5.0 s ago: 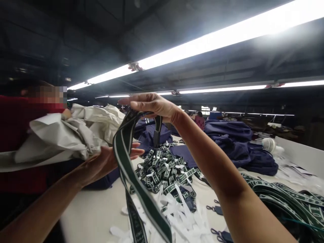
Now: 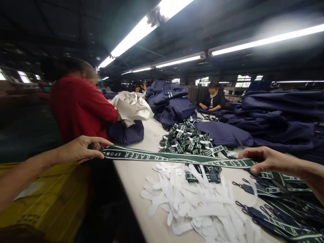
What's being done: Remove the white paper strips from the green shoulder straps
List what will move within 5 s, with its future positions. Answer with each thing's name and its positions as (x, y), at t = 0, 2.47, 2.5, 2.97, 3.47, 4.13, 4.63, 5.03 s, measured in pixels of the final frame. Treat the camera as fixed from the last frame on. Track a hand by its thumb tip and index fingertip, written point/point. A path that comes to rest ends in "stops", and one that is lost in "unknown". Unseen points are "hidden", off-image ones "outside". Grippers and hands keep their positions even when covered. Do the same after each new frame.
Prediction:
green lettered shoulder strap: (180, 159) (142, 101) (144, 104) (158, 121) (164, 125) (166, 126) (181, 147) (179, 175)
right hand: (246, 167)/(239, 160) (179, 140)/(169, 130) (177, 144)/(167, 132) (169, 149)/(149, 156) (156, 169)/(155, 156) (162, 153)/(159, 150) (197, 117)/(193, 123) (180, 149)/(183, 139)

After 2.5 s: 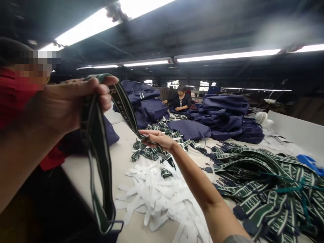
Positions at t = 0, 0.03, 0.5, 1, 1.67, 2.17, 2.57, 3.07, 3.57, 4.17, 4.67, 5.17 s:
green lettered shoulder strap: (101, 101) (105, 105) (122, 121) (129, 125) (132, 126) (149, 145) (151, 172) (136, 199) (145, 195) (151, 191) (146, 225) (145, 226)
right hand: (147, 138)/(137, 131) (145, 143)/(135, 132) (135, 148)/(115, 159) (122, 170)/(122, 158) (129, 153)/(127, 152) (163, 116)/(160, 122) (150, 148)/(153, 138) (136, 184)/(130, 178) (148, 174)/(149, 166) (153, 175)/(151, 171) (140, 210)/(140, 211) (143, 211)/(137, 218)

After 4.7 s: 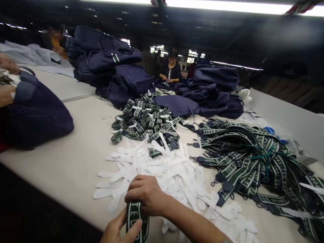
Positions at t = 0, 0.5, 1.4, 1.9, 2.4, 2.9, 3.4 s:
green lettered shoulder strap: (137, 216) (135, 226) (155, 200) (168, 201) (179, 206) (155, 185) (141, 170)
right hand: (127, 202)/(127, 202) (130, 217)/(123, 224) (157, 174)/(148, 173) (174, 219)/(149, 176) (175, 184)/(166, 170) (164, 151)/(158, 153) (159, 146)/(160, 148)

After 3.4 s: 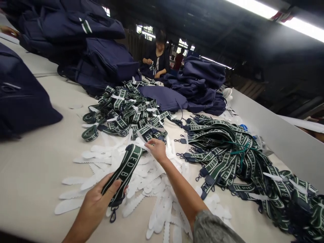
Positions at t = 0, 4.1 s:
green lettered shoulder strap: (122, 177) (113, 196)
white paper strip: (141, 143) (107, 161)
left hand: (123, 180)/(122, 177) (110, 208)/(109, 185)
right hand: (144, 145)/(146, 147) (112, 176)/(121, 175)

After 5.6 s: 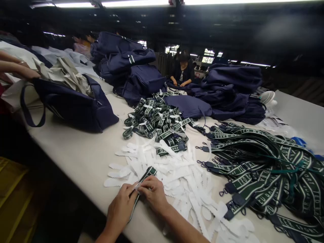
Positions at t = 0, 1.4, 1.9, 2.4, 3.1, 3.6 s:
green lettered shoulder strap: (139, 191) hidden (141, 174) (137, 185) stops

